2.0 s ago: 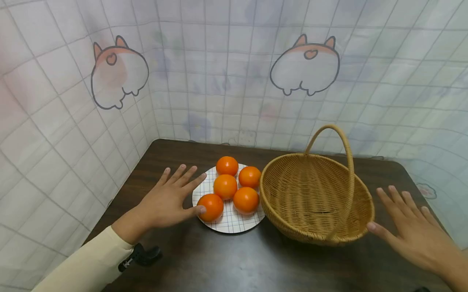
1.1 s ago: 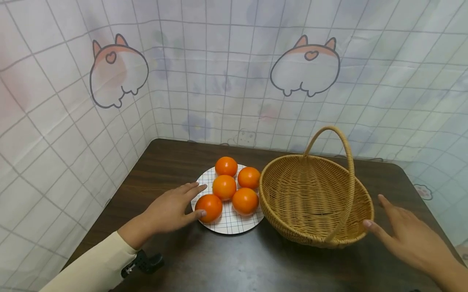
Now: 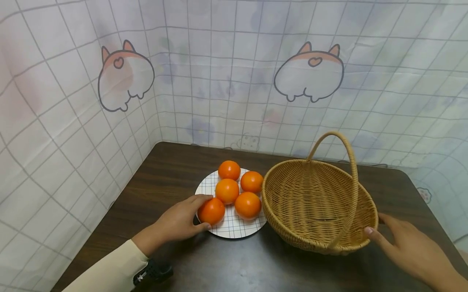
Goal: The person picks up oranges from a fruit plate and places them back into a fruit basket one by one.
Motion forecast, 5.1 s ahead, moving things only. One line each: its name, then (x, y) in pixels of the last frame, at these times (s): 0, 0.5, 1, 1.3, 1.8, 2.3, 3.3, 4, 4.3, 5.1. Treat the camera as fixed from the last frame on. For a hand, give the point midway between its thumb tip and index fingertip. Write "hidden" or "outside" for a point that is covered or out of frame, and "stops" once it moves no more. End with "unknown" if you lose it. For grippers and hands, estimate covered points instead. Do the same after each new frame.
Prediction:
orange: (211, 211) (210, 211) (213, 202) (220, 199) (235, 196) (243, 193) (261, 188) (269, 188) (272, 191) (304, 214)
left hand: (212, 209) (211, 208) (214, 200) (221, 197) (235, 194) (242, 190) (257, 186) (266, 186) (268, 187) (268, 189)

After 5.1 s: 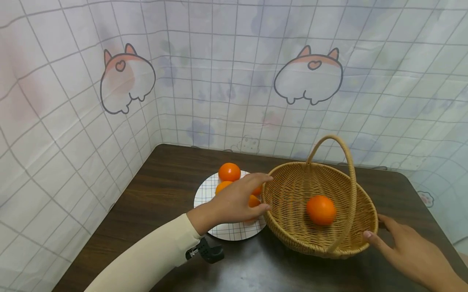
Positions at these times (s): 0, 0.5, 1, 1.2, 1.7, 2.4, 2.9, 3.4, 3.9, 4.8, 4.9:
orange: (224, 188) (224, 188) (224, 188) (224, 188) (224, 188) (224, 188) (225, 193) (225, 193) (221, 190) (232, 183) (233, 183)
left hand: (269, 191) (256, 191) (238, 192) (233, 193) (224, 192) (223, 191) (225, 192) (226, 192) (224, 190) (234, 183) (236, 183)

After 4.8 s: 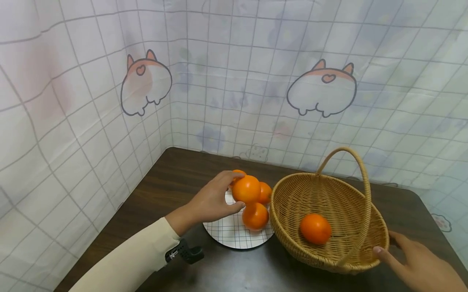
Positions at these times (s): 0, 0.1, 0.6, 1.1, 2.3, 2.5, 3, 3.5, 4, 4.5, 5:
orange: (246, 190) (247, 190) (257, 192) (263, 194) (275, 198) (275, 199) (280, 203) (283, 207) (294, 221) stops
left hand: (243, 189) (245, 189) (253, 191) (260, 191) (272, 194) (273, 195) (279, 198) (282, 200) (279, 200) (266, 200) (253, 207)

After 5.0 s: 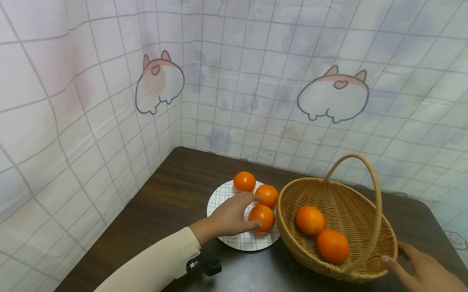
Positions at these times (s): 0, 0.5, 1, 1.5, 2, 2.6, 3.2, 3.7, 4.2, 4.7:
orange: (261, 218) (261, 218) (262, 218) (259, 214) (256, 205) (262, 200) (274, 199) (283, 202) (290, 204) (297, 209)
left hand: (260, 209) (259, 216) (261, 214) (257, 211) (254, 202) (260, 197) (271, 197) (280, 200) (287, 201) (295, 206)

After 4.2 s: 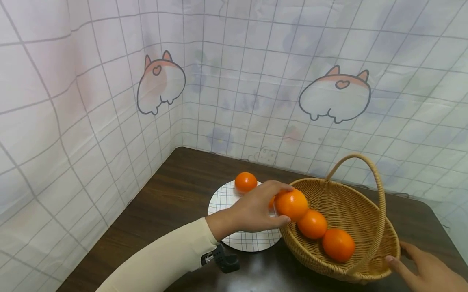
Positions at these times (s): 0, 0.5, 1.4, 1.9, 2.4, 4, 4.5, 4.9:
orange: (291, 205) (298, 210) (317, 238) stops
left hand: (288, 202) (296, 207) (299, 210) (289, 205) (274, 198) (247, 182) (245, 182) (243, 185)

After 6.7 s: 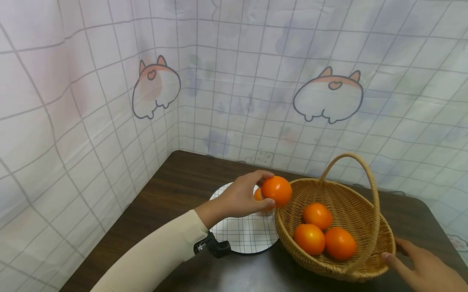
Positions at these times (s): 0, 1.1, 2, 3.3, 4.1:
orange: (276, 191) (291, 198) (303, 213) stops
left hand: (272, 188) (286, 194) (280, 192) (261, 194) (265, 195)

